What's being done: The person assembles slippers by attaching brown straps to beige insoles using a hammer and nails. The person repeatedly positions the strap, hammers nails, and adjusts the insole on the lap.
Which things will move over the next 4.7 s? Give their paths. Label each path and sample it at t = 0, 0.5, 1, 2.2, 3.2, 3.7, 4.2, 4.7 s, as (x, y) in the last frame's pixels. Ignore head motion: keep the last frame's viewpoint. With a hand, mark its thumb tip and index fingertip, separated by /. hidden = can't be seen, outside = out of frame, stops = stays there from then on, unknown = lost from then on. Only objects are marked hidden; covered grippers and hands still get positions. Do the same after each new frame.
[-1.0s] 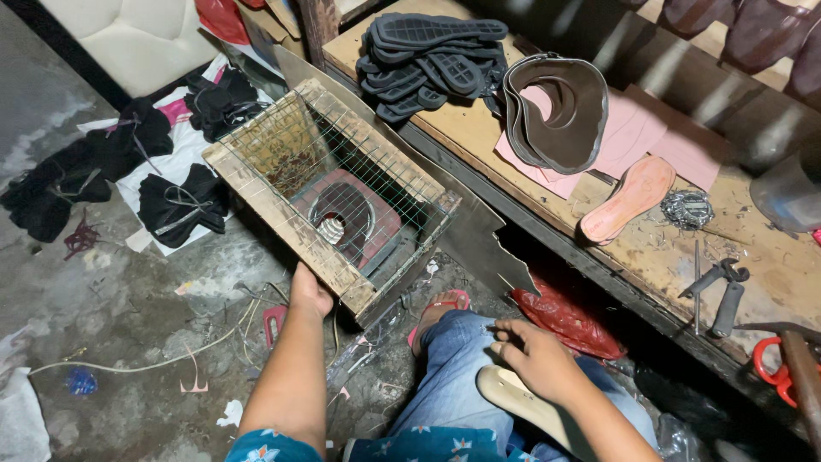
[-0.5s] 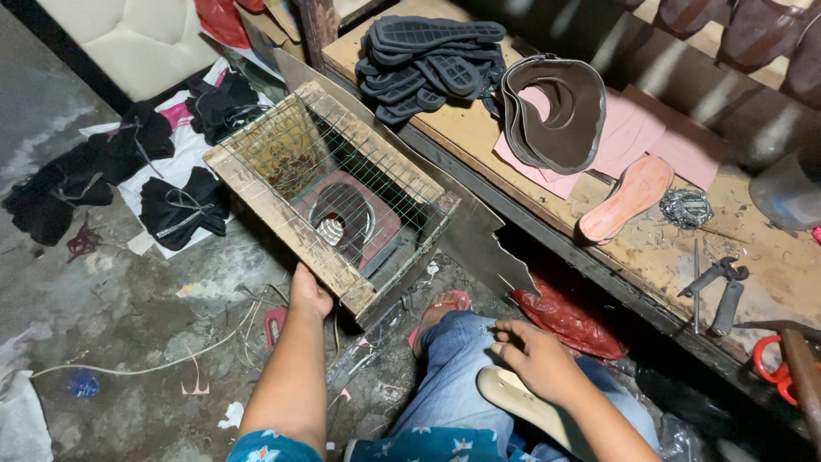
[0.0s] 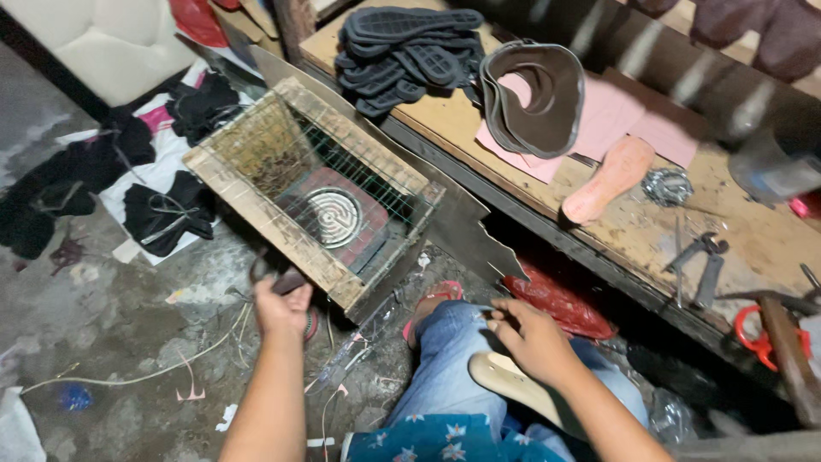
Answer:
brown suede shoe upper: (282, 273) (366, 197) (570, 372) (536, 402) (563, 419) (562, 416) (560, 415) (585, 447)
beige shoe last: (520, 389) (520, 389) (520, 389) (515, 388) (546, 408) (545, 406) (541, 406) outside
left hand: (260, 260)/(279, 260) (325, 285)/(327, 247) (489, 333)/(494, 323) (463, 349)/(446, 329) (507, 361)/(510, 364) (501, 356)/(505, 360) (492, 363)/(491, 354) (522, 446)/(537, 438)
right hand: (492, 326)/(495, 305) (538, 325)/(544, 290) (656, 407)/(646, 396) (622, 437)/(619, 441) outside outside outside (665, 376)/(666, 376)

